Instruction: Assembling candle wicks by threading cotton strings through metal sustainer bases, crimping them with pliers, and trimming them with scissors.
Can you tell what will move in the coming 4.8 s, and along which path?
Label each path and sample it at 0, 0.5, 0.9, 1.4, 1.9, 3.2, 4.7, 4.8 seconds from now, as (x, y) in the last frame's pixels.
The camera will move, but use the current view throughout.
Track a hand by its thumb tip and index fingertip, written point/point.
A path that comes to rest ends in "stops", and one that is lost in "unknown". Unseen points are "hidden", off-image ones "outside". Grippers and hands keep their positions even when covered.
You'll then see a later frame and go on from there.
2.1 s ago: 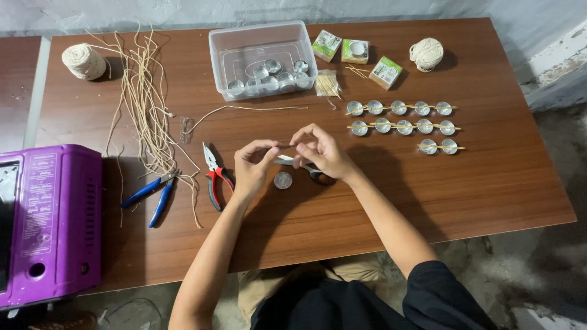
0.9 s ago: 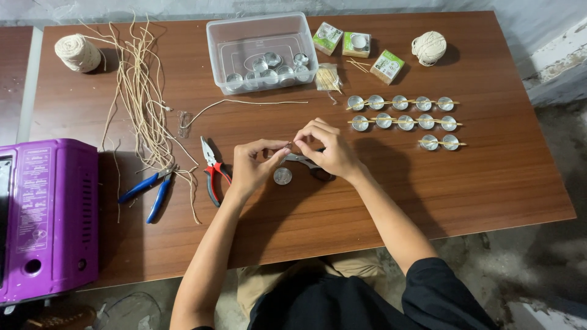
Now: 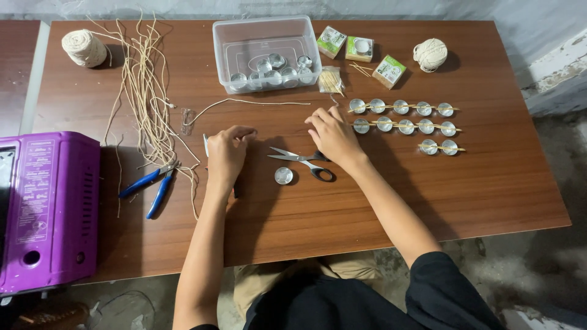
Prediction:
wooden toothpick: hidden hidden hidden hidden (342, 88) (310, 126) stops
left hand: (251, 136)/(253, 130) (251, 137)/(241, 129) (286, 146)/(284, 141) (274, 136)/(271, 135) stops
right hand: (310, 132)/(310, 124) (309, 134)/(315, 132) (293, 148)/(292, 145) (340, 92)/(352, 92) (341, 92)/(346, 93) (318, 83)/(333, 83) (342, 94)/(354, 88) (346, 94)/(352, 96)

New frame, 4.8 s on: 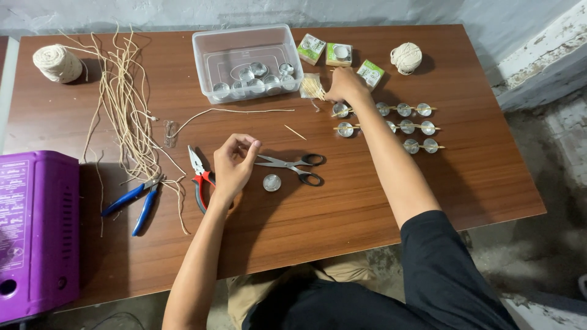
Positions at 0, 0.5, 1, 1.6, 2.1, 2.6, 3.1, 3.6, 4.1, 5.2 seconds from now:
wooden toothpick: (295, 132) (295, 132) (292, 135) (290, 139) (278, 148) (275, 149) (275, 150) (275, 141) (276, 145) (274, 137)
wooden toothpick: (324, 96) (299, 125) (292, 133) (290, 138) (278, 149) (274, 149) (274, 151) (274, 142) (275, 145) (272, 138)
left hand: (258, 143)/(254, 143) (255, 142)/(253, 140) (257, 141)/(256, 136) (259, 143)/(259, 138) (278, 151)/(278, 144) (268, 145)/(268, 140) (269, 147)/(267, 143) (265, 143)/(259, 135) (245, 136)/(247, 133) (258, 142)/(261, 144)
right hand: (329, 98)/(334, 101) (310, 127)/(310, 130) (295, 138)/(296, 137) (295, 148)/(301, 143) (278, 160)/(275, 157) (275, 153)/(275, 151) (274, 156)/(273, 150) (279, 143)/(276, 142) (274, 154)/(270, 143) (274, 142)/(270, 134)

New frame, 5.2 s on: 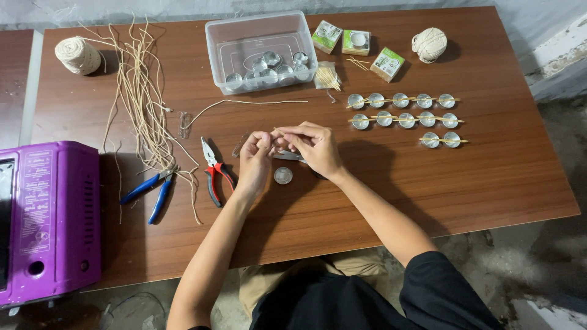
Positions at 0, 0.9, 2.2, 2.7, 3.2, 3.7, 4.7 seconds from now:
wooden toothpick: (282, 131) (282, 130) (276, 136) (275, 135) (275, 137) (277, 141) (280, 151)
wooden toothpick: (282, 131) (282, 130) (276, 136) (275, 135) (275, 137) (277, 141) (280, 151)
left hand: (268, 135)/(272, 136) (282, 140)/(267, 129) (275, 138)/(271, 126) (274, 139)/(263, 127) (276, 138)/(279, 136) (278, 139)/(281, 137) (281, 152)/(272, 157)
right hand: (283, 135)/(280, 127) (293, 133)/(278, 128) (281, 140)/(275, 134) (283, 139)/(276, 133) (282, 140)/(275, 133) (285, 142)/(276, 140) (291, 149)/(281, 155)

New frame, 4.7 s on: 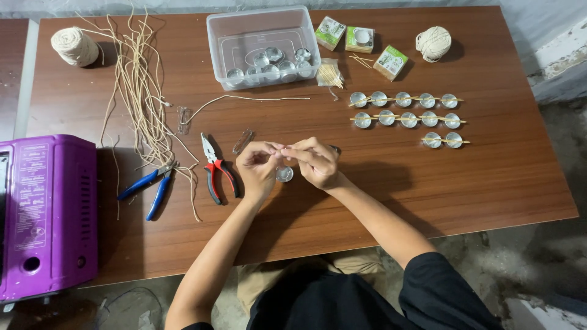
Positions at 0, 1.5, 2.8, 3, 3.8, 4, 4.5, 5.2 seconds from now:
wooden toothpick: (283, 148) (279, 134) (279, 135) (277, 138) (280, 138) (282, 134) (286, 129) (283, 145)
wooden toothpick: (283, 148) (279, 134) (279, 135) (277, 138) (280, 138) (282, 134) (286, 129) (283, 145)
left hand: (283, 149)/(274, 154) (280, 137)/(276, 132) (277, 136)/(275, 134) (275, 135)/(270, 139) (275, 140)/(268, 139) (279, 136)/(274, 129) (276, 140)/(267, 123) (276, 144)/(262, 129)
right hand: (294, 146)/(284, 152) (285, 138)/(279, 131) (287, 137)/(278, 132) (284, 140)/(275, 135) (283, 142)/(275, 137) (287, 136)/(280, 134) (290, 130)/(285, 127) (285, 144)/(281, 147)

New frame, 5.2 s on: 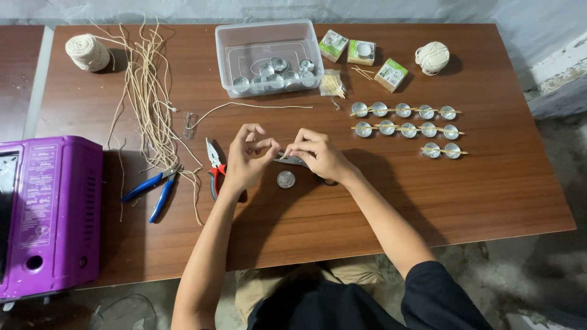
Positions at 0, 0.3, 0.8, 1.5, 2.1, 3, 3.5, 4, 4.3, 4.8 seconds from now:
wooden toothpick: (286, 151) (288, 139) (289, 145) (288, 155) (283, 139) (291, 132) (283, 139) (283, 142) (283, 144) (286, 147)
wooden toothpick: (286, 151) (288, 139) (289, 145) (288, 155) (283, 139) (291, 132) (283, 139) (283, 142) (283, 144) (286, 147)
left hand: (279, 150)/(267, 135) (285, 148)/(274, 136) (275, 149)/(276, 148) (282, 156)/(265, 150) (278, 143)/(265, 141) (276, 138)/(266, 125) (284, 142)/(282, 138) (282, 145)/(282, 142) (285, 145)/(283, 142) (286, 149)/(286, 148)
right hand: (288, 150)/(285, 153) (293, 139)/(290, 140) (293, 145)/(291, 146) (289, 152)/(290, 156) (288, 140)/(285, 139) (295, 134)/(291, 133) (287, 142)/(284, 139) (288, 145)/(284, 142) (287, 147)/(285, 143) (288, 149)/(287, 149)

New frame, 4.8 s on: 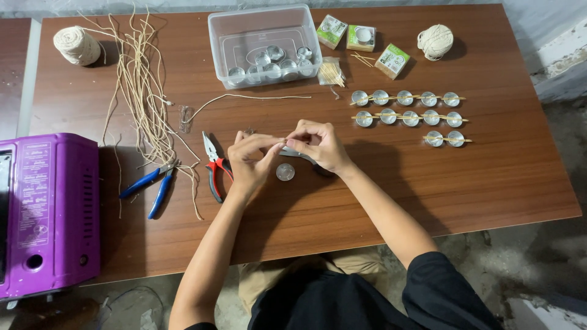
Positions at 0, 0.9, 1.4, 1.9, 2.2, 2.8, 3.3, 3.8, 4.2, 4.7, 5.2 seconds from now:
red-handled needle-nose pliers: (215, 162) (215, 162) (215, 162) (215, 162) (215, 162) (215, 162) (215, 162) (221, 166) (292, 143) (320, 135) (319, 137)
wooden toothpick: (284, 140) (282, 141) (282, 139) (279, 136) (281, 138) (280, 134) (205, 125) (197, 126) (244, 111) (293, 106) (294, 108)
wooden toothpick: (284, 140) (282, 141) (282, 139) (279, 136) (281, 138) (280, 134) (205, 125) (198, 126) (246, 112) (294, 107) (296, 109)
left hand: (284, 142)/(283, 141) (280, 141)/(283, 141) (279, 139)/(280, 140) (274, 136)/(274, 136) (280, 138)/(278, 138) (279, 135)/(277, 138) (198, 119)/(198, 121) (192, 134)/(180, 113) (240, 117)/(241, 112) (288, 110)/(289, 107) (288, 116)/(286, 111)
right hand: (286, 142)/(285, 142) (286, 141)/(286, 138) (285, 139)/(284, 139) (286, 136)/(283, 135) (283, 139)/(282, 139) (284, 136)/(281, 135) (240, 174)/(239, 152) (211, 192)/(234, 180) (297, 144)/(298, 158) (322, 146)/(313, 149) (321, 146)/(317, 154)

